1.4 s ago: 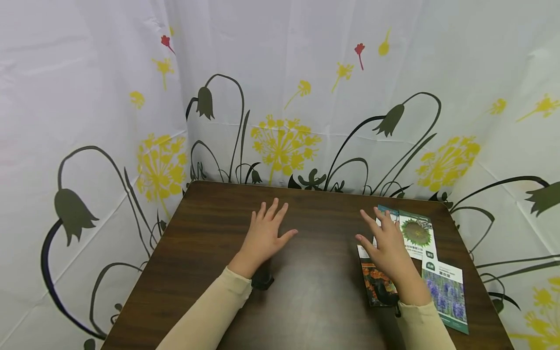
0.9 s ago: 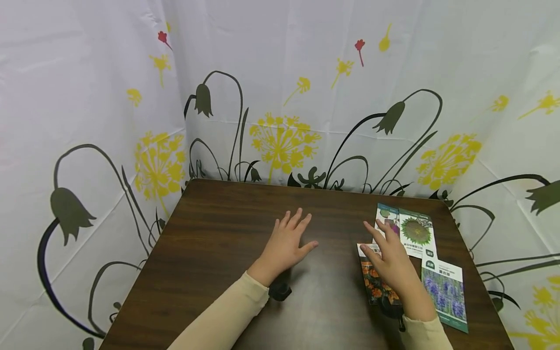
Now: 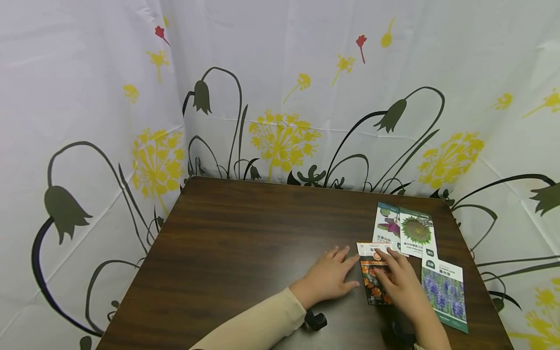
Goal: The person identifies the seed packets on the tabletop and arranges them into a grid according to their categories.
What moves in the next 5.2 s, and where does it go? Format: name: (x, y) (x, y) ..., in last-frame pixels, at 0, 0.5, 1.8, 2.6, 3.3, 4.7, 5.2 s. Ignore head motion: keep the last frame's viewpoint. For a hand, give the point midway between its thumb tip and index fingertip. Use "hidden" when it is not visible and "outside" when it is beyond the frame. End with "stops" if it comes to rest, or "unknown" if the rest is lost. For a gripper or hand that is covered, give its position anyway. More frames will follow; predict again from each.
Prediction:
orange flower seed packet: (377, 273) (377, 274) (367, 272) (350, 269) (338, 266) (316, 253) (309, 248)
left hand: (347, 266) (358, 271) (353, 274) (343, 270) (331, 269) (314, 257) (308, 254)
right hand: (362, 257) (366, 268) (355, 279) (339, 275) (331, 274) (308, 260) (300, 256)

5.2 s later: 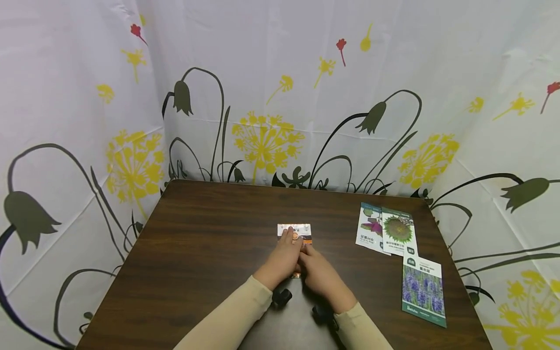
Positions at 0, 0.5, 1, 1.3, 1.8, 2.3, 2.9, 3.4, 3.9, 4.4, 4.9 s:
orange flower seed packet: (294, 250) (286, 243) (280, 237) (277, 234) (271, 225) (268, 220) (266, 216) stops
left hand: (293, 256) (283, 239) (279, 231) (276, 229) (269, 220) (265, 213) stops
right hand: (285, 258) (281, 250) (278, 245) (274, 241) (267, 234) (263, 228) (261, 225) (261, 230) (277, 230) (299, 229) (329, 228)

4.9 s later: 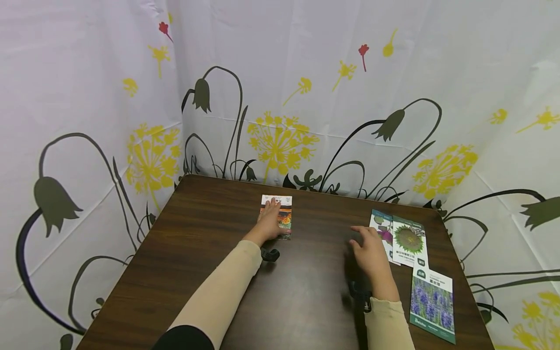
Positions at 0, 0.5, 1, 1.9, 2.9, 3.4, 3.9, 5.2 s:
purple plant seed packet: (382, 234) (382, 234) (382, 236) (367, 240) (361, 238) (355, 236) (349, 231) (328, 225)
right hand: (339, 232) (351, 237) (353, 246) (345, 249) (339, 248) (334, 245) (328, 241) (308, 235)

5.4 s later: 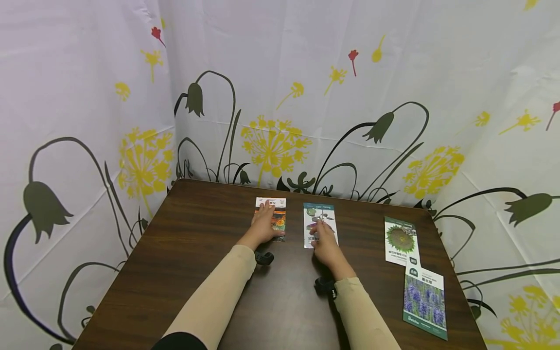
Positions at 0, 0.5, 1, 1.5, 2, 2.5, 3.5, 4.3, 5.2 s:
right hand: (301, 237) (297, 235) (296, 233) (296, 232) (295, 232) (299, 233) (341, 235) (387, 235) (379, 235)

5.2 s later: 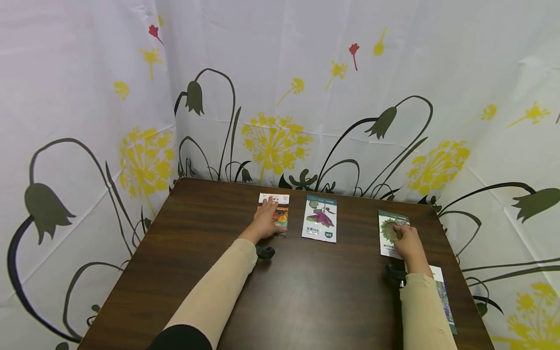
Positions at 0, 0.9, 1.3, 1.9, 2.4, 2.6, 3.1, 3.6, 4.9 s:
sunflower seed packet: (396, 235) (388, 233) (383, 234) (374, 236) (370, 237) (367, 238) (363, 241) (357, 246) (346, 262)
right hand: (382, 233) (375, 230) (370, 231) (361, 232) (356, 234) (354, 235) (349, 237) (345, 244) (334, 256)

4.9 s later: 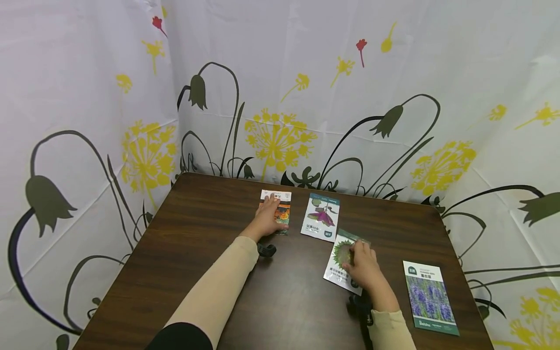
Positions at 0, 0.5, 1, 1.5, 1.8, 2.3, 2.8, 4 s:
sunflower seed packet: (347, 262) (339, 267) (328, 271) (312, 274) (307, 274) (291, 273) (279, 272) (262, 271)
right hand: (335, 255) (327, 261) (315, 265) (299, 268) (296, 272) (281, 273) (268, 278) (254, 275)

